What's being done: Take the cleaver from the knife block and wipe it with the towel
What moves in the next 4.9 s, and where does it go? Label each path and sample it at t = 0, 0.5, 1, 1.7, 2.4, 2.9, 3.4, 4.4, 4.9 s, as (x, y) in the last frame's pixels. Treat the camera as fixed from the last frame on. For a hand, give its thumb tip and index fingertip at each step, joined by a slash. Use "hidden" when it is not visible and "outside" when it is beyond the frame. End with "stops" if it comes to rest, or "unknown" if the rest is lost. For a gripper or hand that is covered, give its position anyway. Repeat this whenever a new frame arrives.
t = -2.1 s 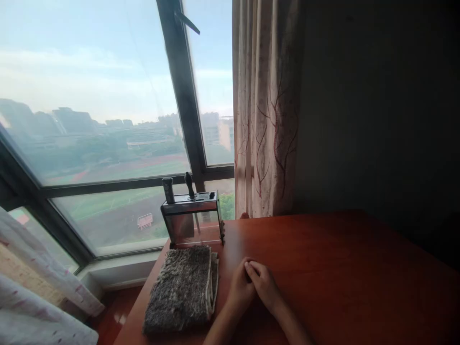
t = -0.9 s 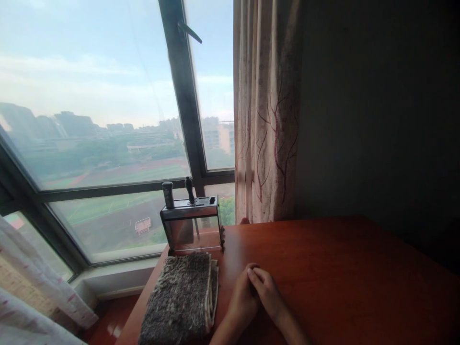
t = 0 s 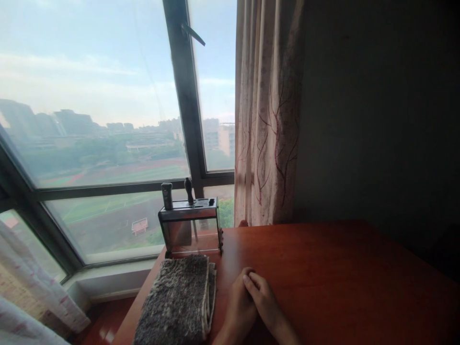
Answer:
gray fuzzy towel: (178, 300) (178, 300) (191, 297) (245, 300) (244, 304) (244, 304) (244, 304) (244, 304) (243, 299)
metal and clear knife block: (190, 227) (190, 227) (190, 227) (190, 227) (190, 227) (191, 227) (209, 230) (237, 227) (237, 227)
black-handled cleaver: (177, 225) (177, 225) (177, 225) (177, 225) (177, 225) (177, 225) (195, 226) (224, 225) (224, 225)
left hand: (257, 290)/(259, 280) (207, 284)/(217, 268) (184, 292)/(189, 273) (239, 295)/(241, 273) (191, 257)/(184, 244) (173, 226)/(162, 212) (190, 232)/(180, 216) (211, 251)/(205, 241) (221, 274)/(218, 271)
right hand: (245, 276)/(243, 288) (261, 263)/(260, 277) (255, 269)/(254, 279) (250, 281)/(244, 268) (241, 270)/(242, 247) (207, 232)/(217, 208) unknown

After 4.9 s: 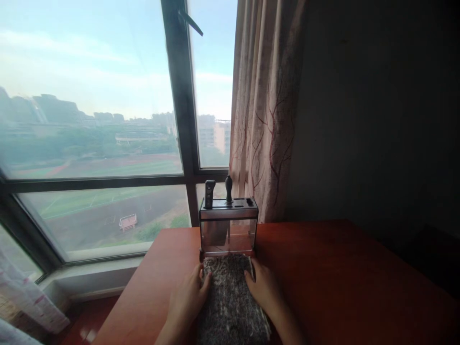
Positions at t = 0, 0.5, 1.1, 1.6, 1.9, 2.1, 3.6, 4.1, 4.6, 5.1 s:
black-handled cleaver: (216, 223) (216, 223) (216, 223) (216, 223) (216, 223) (216, 223) (216, 223) (214, 221) (215, 201) (215, 177)
left hand: (210, 272)/(207, 270) (215, 267)/(206, 256) (212, 270)/(213, 257) (205, 273)/(210, 264) (209, 271)/(210, 262) (211, 272)/(211, 263) (216, 185)/(211, 180) (215, 174)/(214, 188) (207, 158)/(210, 171) (204, 122)/(207, 139)
right hand: (246, 272)/(245, 262) (243, 272)/(247, 251) (249, 268)/(250, 250) (256, 267)/(238, 276) (255, 274)/(241, 269) (255, 275)/(243, 265) (241, 278)/(231, 282) stops

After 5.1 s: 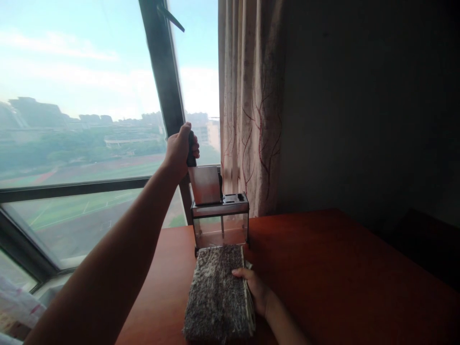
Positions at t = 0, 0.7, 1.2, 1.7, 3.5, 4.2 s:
gray fuzzy towel: (219, 291) (221, 287) (235, 277) (241, 273) (250, 266) (239, 271)
black-handled cleaver: (203, 176) (189, 188) (212, 246) (221, 252) (251, 255) (244, 255)
left hand: (189, 122)/(193, 139) (151, 136)/(163, 149) (158, 225)/(162, 231) (171, 251)/(176, 254) (213, 265)/(223, 263) (209, 260)/(218, 264)
right hand: (234, 273)/(225, 275) (236, 269)/(226, 269) (257, 253)/(242, 249) (255, 255)/(244, 247) (267, 249)/(251, 246) (251, 255)/(236, 254)

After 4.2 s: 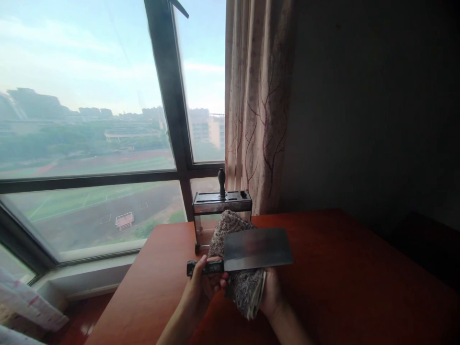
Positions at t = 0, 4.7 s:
left hand: (210, 256)/(219, 261) (201, 253)/(206, 263)

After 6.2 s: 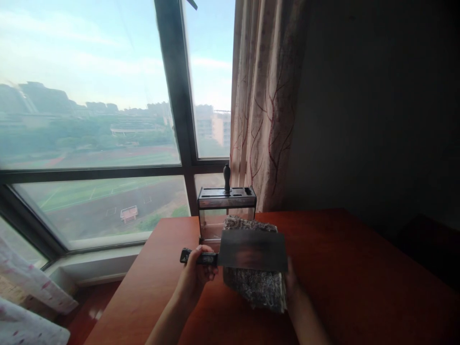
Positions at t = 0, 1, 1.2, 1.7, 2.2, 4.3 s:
gray fuzzy towel: (254, 270) (246, 254) (242, 260) (260, 255) (253, 255) (285, 243)
black-handled cleaver: (239, 250) (223, 261) (212, 265) (233, 258) (220, 263) (237, 244)
left hand: (205, 248)/(210, 254) (214, 253)/(218, 262) (221, 259)/(222, 261) (219, 255)/(224, 256) (226, 260)/(228, 254) (215, 253)/(221, 250)
right hand: (276, 246)/(260, 253) (247, 282)/(240, 251) (239, 290)/(233, 254) (258, 267)/(255, 239) (248, 278)/(246, 247) (279, 261)/(283, 244)

